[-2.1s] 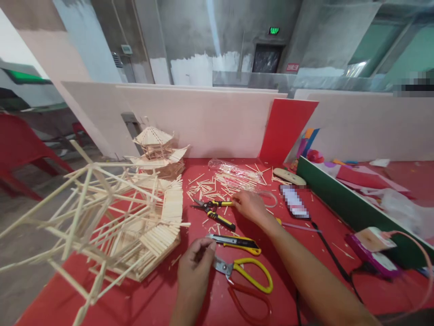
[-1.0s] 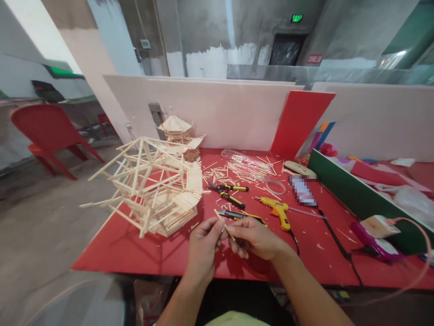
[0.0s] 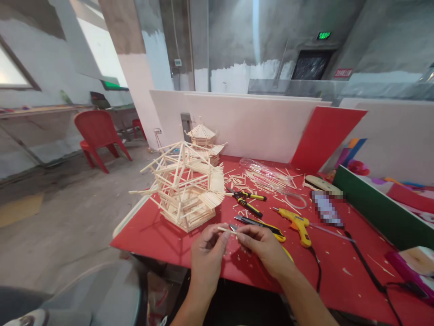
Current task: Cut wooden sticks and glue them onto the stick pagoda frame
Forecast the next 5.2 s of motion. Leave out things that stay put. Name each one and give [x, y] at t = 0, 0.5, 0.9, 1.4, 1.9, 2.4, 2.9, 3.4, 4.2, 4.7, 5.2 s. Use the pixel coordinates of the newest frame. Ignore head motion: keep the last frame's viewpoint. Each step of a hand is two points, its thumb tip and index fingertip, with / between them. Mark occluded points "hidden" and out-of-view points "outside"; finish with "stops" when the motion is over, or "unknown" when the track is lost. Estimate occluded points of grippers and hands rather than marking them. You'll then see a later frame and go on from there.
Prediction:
short wooden stick: [229, 231] [232, 226] [226, 218] [224, 216] [212, 229] [202, 207] [202, 204] stops
left hand: [230, 232]/[228, 229] [225, 230]/[226, 233] [222, 233]/[228, 239] [212, 231]/[215, 240] [208, 216]/[208, 225] [197, 203]/[198, 213] [200, 198]/[198, 212] [202, 199]/[198, 210] stops
right hand: [238, 236]/[235, 238] [242, 221]/[240, 219] [231, 220]/[232, 202] [223, 229]/[221, 236] [217, 237]/[212, 232] [210, 218]/[208, 213] [210, 213]/[208, 208] [212, 212]/[210, 202] [213, 211]/[211, 201] [213, 212]/[211, 201] [214, 214]/[207, 207]

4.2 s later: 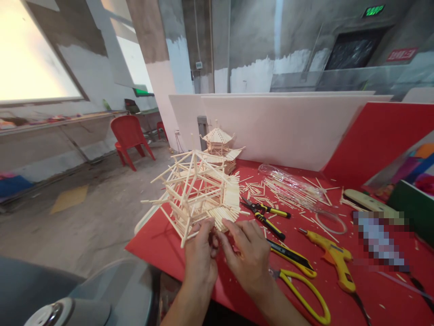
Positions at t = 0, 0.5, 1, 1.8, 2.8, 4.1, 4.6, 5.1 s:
short wooden stick: [216, 223] [216, 223] [213, 221] [213, 222] [214, 223] [217, 244] [217, 240] [216, 229]
left hand: [215, 219]/[210, 230] [216, 219]/[211, 230] [215, 218]/[210, 230] [215, 221]/[212, 231] [214, 226]/[213, 237] [217, 236]/[221, 234] [216, 236]/[221, 235] [216, 236]/[215, 235]
right hand: [225, 233]/[223, 221] [226, 233]/[224, 221] [226, 237]/[219, 228] [225, 237]/[218, 228] [227, 239]/[220, 232] [221, 251]/[217, 264] [222, 249]/[220, 255] [224, 243]/[224, 253]

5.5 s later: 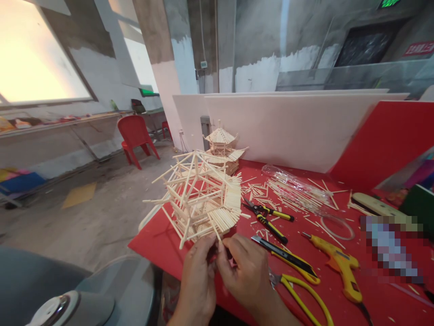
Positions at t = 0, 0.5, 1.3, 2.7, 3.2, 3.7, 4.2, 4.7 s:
short wooden stick: [216, 231] [218, 229] [218, 229] [217, 228] [217, 229] [215, 235] [264, 240] [264, 239]
left hand: [217, 235]/[216, 237] [221, 238]/[220, 236] [224, 239]/[223, 240] [223, 236]/[224, 239] [222, 235]/[225, 241] [220, 241]/[221, 243] [273, 260]/[272, 262] [269, 254]/[270, 266]
right hand: [225, 247]/[223, 256] [227, 245]/[224, 253] [227, 245]/[225, 251] [226, 246]/[225, 251] [226, 246]/[224, 253] [223, 253]/[221, 258] [280, 230]/[281, 221] [266, 213]/[268, 209]

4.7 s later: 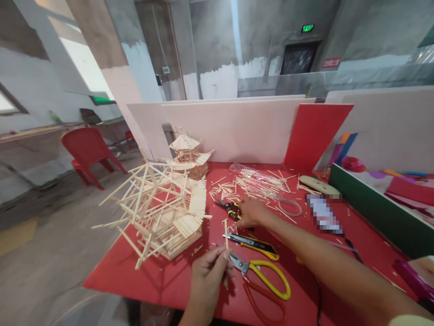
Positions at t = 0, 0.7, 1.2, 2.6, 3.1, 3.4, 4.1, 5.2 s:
short wooden stick: [227, 237] [225, 228] [222, 233] [243, 242] [242, 241] [243, 240] [244, 241] [229, 240]
black and yellow pliers: [233, 210] [266, 261] [262, 267] [261, 265] [262, 265] [263, 266] [262, 266] [277, 265]
left hand: [230, 250]/[234, 261] [228, 243]/[232, 252] [222, 248]/[226, 260] [235, 254]/[239, 271] [241, 256]/[239, 267] [243, 256]/[241, 264] [242, 254]/[239, 265] [231, 250]/[232, 247]
right hand: [234, 212]/[236, 207] [290, 307]/[256, 268] [278, 303]/[251, 249] [276, 290]/[254, 247] [278, 292]/[255, 248] [279, 289]/[254, 253] [280, 291]/[256, 248] [287, 277]/[269, 243]

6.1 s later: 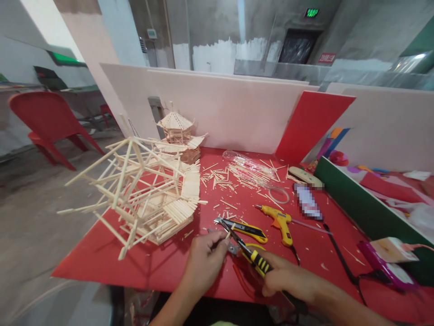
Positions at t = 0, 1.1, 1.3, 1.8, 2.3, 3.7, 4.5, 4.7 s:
short wooden stick: [228, 235] [230, 234] [231, 235] [221, 227] [208, 241] [176, 237] [160, 224] [162, 222]
black and yellow pliers: [256, 259] [254, 259] [255, 245] [251, 231] [213, 210] stops
yellow hot glue gun: [280, 220] [280, 220] [280, 220] [280, 220] [280, 220] [278, 219] [206, 201] [205, 199]
left hand: [230, 238]/[235, 251] [233, 237]/[234, 254] [233, 233]/[235, 246] [227, 230]/[226, 237] [212, 236]/[210, 238] [186, 247]/[184, 238] [159, 225]/[170, 238] [166, 223]/[173, 238]
right hand: [268, 294]/[241, 258] [266, 295]/[234, 250] [265, 278]/[244, 250] [250, 244]/[246, 219] [223, 214]/[222, 210] [280, 226]/[284, 230] [209, 222]/[213, 207] [203, 216]/[212, 203]

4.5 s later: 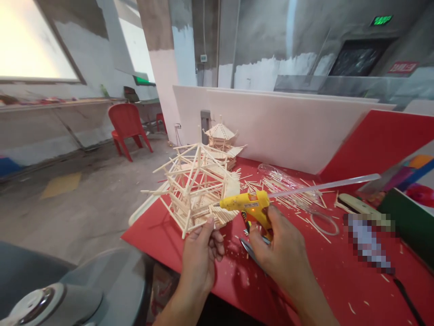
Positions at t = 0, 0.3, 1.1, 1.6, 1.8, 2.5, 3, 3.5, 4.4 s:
yellow hot glue gun: [252, 205] [251, 202] [245, 197] [243, 191] [238, 192] [228, 194] [225, 194] [225, 195] [239, 206]
right hand: [254, 225]/[257, 212] [249, 219]/[257, 209] [248, 213]/[250, 205] [245, 210]/[252, 202] [238, 210]/[252, 202] [241, 208]/[246, 199] [240, 208]/[245, 201] [240, 207]/[244, 202] [252, 222]/[259, 211]

